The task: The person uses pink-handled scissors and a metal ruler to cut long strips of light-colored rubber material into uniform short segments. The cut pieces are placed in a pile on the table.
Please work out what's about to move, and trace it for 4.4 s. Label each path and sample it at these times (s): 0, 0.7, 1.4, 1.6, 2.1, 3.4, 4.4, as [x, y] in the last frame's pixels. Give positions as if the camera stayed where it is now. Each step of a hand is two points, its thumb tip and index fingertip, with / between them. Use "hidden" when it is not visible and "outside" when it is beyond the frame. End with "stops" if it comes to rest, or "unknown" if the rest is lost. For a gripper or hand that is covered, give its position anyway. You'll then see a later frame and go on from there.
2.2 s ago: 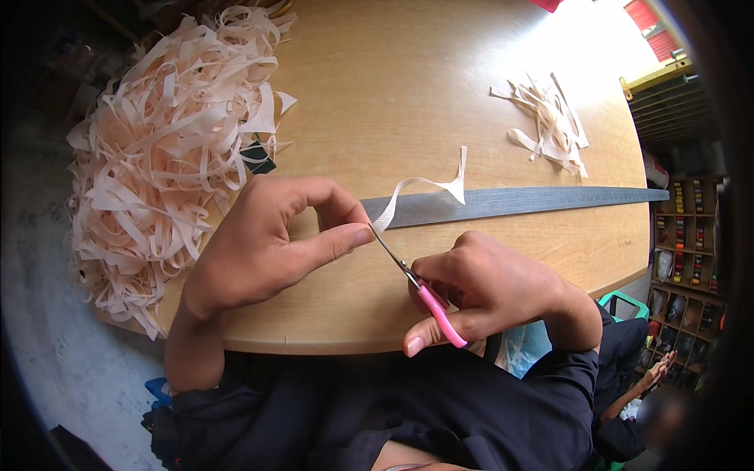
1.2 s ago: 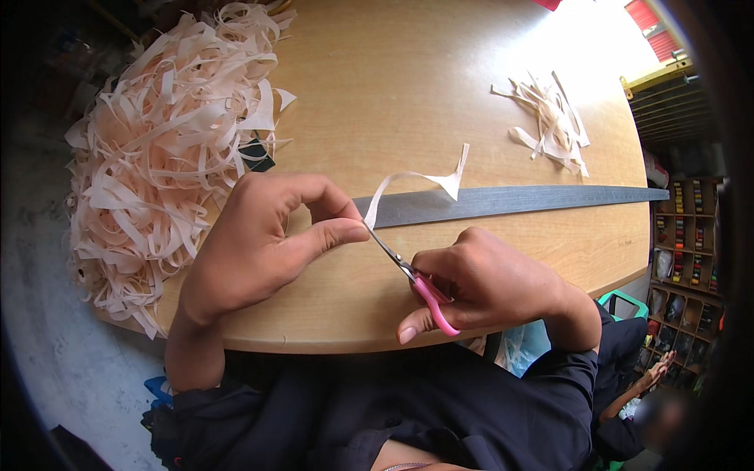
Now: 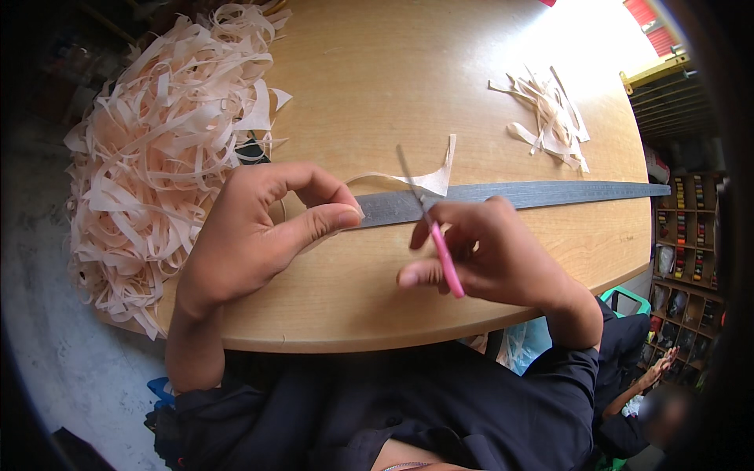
pink-handled scissors: [435, 230] [525, 136] [477, 188] [454, 206] [463, 176] [477, 168] [477, 175]
straight pale rubber strip: hidden hidden [336, 230] [350, 235] [383, 214] [384, 217] [384, 224]
left hand: [351, 217]/[346, 211] [337, 179]/[333, 174] [388, 227]/[393, 201] [399, 232]/[405, 202] [324, 224]/[323, 216] [408, 269]/[424, 220] [311, 233]/[308, 220]
right hand: [404, 283]/[422, 245] [501, 124]/[505, 126] [428, 225]/[427, 208] [412, 236]/[414, 226] [435, 199]/[452, 203] [456, 192]/[475, 193] [453, 203]/[475, 198]

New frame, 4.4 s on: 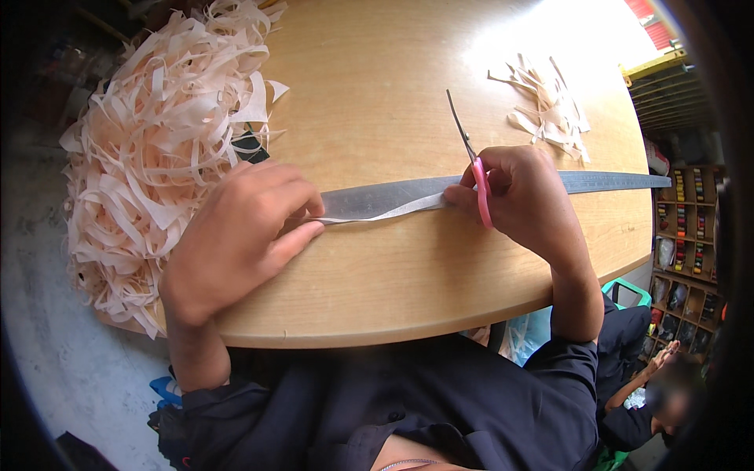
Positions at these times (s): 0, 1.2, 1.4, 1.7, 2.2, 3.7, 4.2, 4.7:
pink-handled scissors: [477, 165] [478, 164] [479, 164] [482, 161] [428, 284] [468, 151] [607, 104] [447, 194]
straight pale rubber strip: [384, 215] [380, 208] [380, 208] [385, 205] [418, 188] [393, 166] hidden hidden
left hand: [310, 226]/[306, 213] [297, 220]/[290, 214] [297, 225]/[289, 215] [310, 222]/[301, 210] [348, 206]/[339, 202] [323, 187]/[320, 174] [342, 207]/[347, 193] [389, 229]/[404, 185]
right hand: [453, 193]/[476, 188] [454, 193]/[475, 190] [454, 193]/[475, 190] [436, 214]/[465, 197] [418, 358]/[442, 319] [459, 162]/[474, 164] [583, 97]/[588, 104] [412, 226]/[416, 218]

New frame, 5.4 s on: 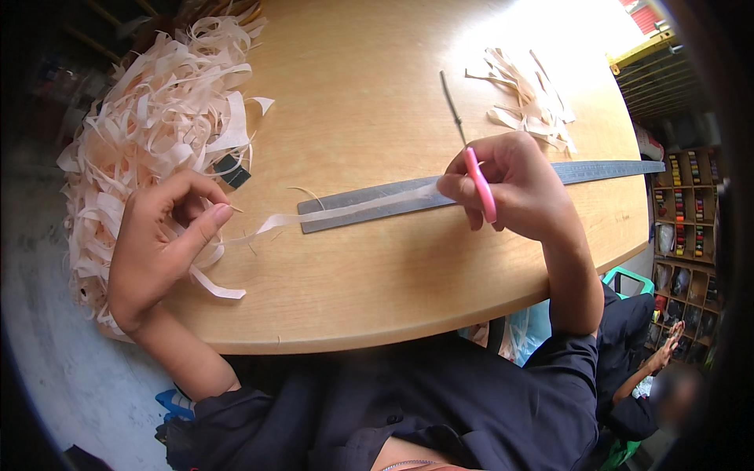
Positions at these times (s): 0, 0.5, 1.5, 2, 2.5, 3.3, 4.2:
pink-handled scissors: [469, 153] [452, 169] [453, 163] [454, 165] [455, 165] [414, 282] [405, 276]
narrow pale rubber strip: [371, 205] [398, 205] [373, 204] [365, 207] [365, 203] [364, 185] [376, 183]
left hand: [222, 214]/[219, 207] [351, 236]/[369, 196] [395, 261]/[407, 208] [281, 228]/[279, 216] [287, 227]/[282, 218] [336, 240]/[327, 229] [340, 233]/[331, 228]
right hand: [447, 182]/[448, 192] [432, 199]/[438, 205] [434, 188]/[451, 182] [435, 192]/[456, 186] [437, 194]/[458, 185] [401, 353]/[448, 293] [396, 335]/[442, 288]

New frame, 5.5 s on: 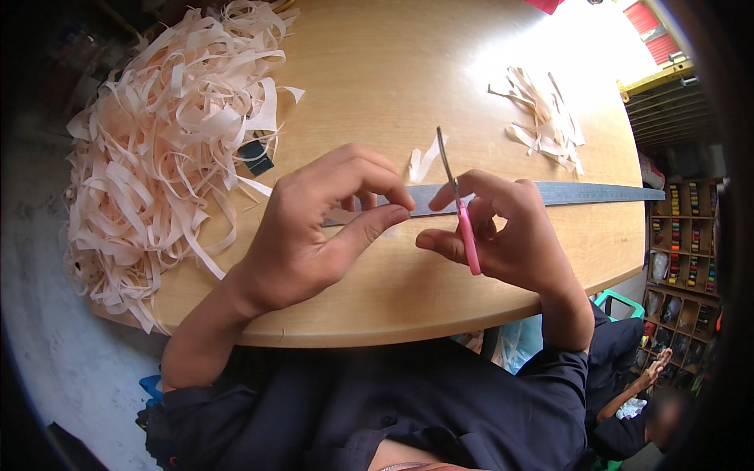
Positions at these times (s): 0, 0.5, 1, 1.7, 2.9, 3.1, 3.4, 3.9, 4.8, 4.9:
pink-handled scissors: [459, 205] [456, 218] [458, 209] [603, 145] [594, 157] [550, 167] [484, 193] [480, 153] [445, 184] [452, 170]
pale rubber strip with a flared end: hidden hidden [391, 230] [370, 225] [261, 217] [386, 225] [408, 234] [399, 210] [377, 227] [393, 214]
left hand: [387, 219]/[395, 207] [403, 214]/[407, 199] [402, 197]/[406, 188] [384, 191]/[394, 181] [403, 295]/[385, 167] [413, 192]/[403, 145] [430, 208]/[411, 179] [423, 178]/[391, 152] [392, 199]/[373, 182] [388, 195]/[376, 174]
right hand: [424, 245]/[444, 212] [424, 256]/[437, 219] [421, 239]/[419, 226] [568, 134]/[551, 116] [552, 141]/[545, 142] [499, 170]/[490, 168] [438, 221]/[430, 207] [432, 190]/[420, 190] [399, 219]/[403, 212] [412, 201]/[413, 199]

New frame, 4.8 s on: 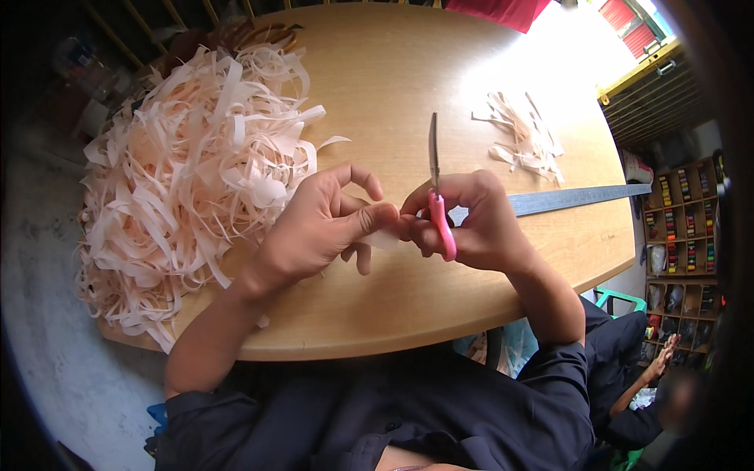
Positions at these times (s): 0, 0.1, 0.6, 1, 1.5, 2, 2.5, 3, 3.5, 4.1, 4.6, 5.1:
pink-handled scissors: [436, 197] [442, 184] [524, 119] [561, 114] [583, 118] [576, 106] [503, 161] [478, 165] [455, 180] [473, 163] [498, 149] [473, 168]
pale rubber strip with a flared end: [382, 238] [394, 226] [390, 134] [383, 101] [400, 81] [474, 71] [392, 161] [336, 202] [368, 210] [388, 231] [386, 236] [384, 238]
large tangled heap of rubber strips: [188, 179] [188, 179] [188, 179] [162, 167] [167, 166] [178, 157] [199, 156] stops
left hand: [393, 212]/[375, 200] [389, 210]/[377, 193] [295, 149]/[285, 143] [249, 131]/[250, 115] [236, 116]/[237, 92] [207, 105]/[211, 65] [398, 247]/[394, 225] [223, 167]/[219, 175] [253, 179]/[236, 140] [395, 285]/[416, 236] [410, 285]/[423, 231] [408, 284]/[424, 234]
right hand: [400, 229]/[403, 224] [409, 213]/[411, 212] [484, 117]/[484, 126] [527, 104]/[522, 105] [556, 102]/[557, 102] [551, 96]/[546, 97] [461, 178]/[456, 182] [450, 185]/[452, 191] [430, 202]/[440, 207] [440, 184]/[453, 184] [460, 165]/[471, 164] [450, 186]/[465, 186]

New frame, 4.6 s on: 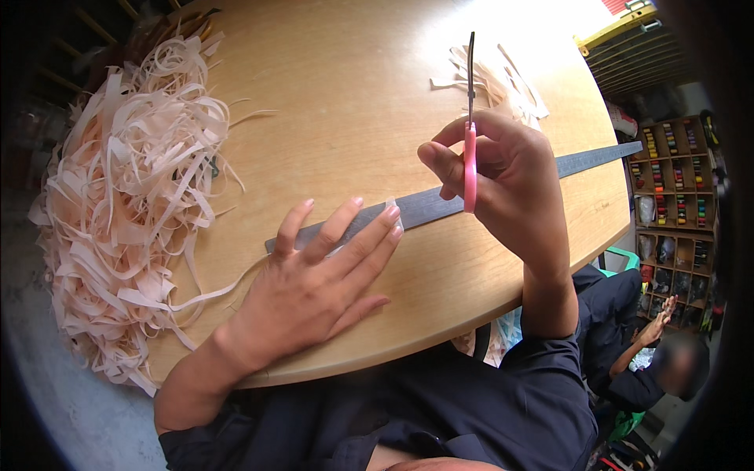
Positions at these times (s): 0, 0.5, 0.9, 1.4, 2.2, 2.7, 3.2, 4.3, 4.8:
pink-handled scissors: [470, 130] [439, 154] [426, 177] [427, 179] [396, 249] [373, 317] [370, 310] [415, 172] [396, 170]
pale rubber strip with a flared end: [342, 247] [340, 249] [341, 245] [346, 245] [342, 241] [327, 196] [330, 197] [357, 193] [355, 200]
left hand: [376, 300]/[385, 237] [374, 298]/[386, 239] [375, 300]/[385, 242] [273, 269]/[264, 263] [261, 269]/[253, 265] [291, 274]/[283, 267] [303, 269]/[294, 261] [322, 278]/[312, 266] [325, 278]/[319, 265]
right hand: [420, 156]/[436, 151] [412, 180]/[431, 176] [404, 206]/[431, 194] [408, 214]/[437, 200] [365, 340]/[395, 289] [357, 389]/[408, 333] [367, 381]/[400, 331] [388, 194]/[403, 165] [386, 179]/[400, 189]

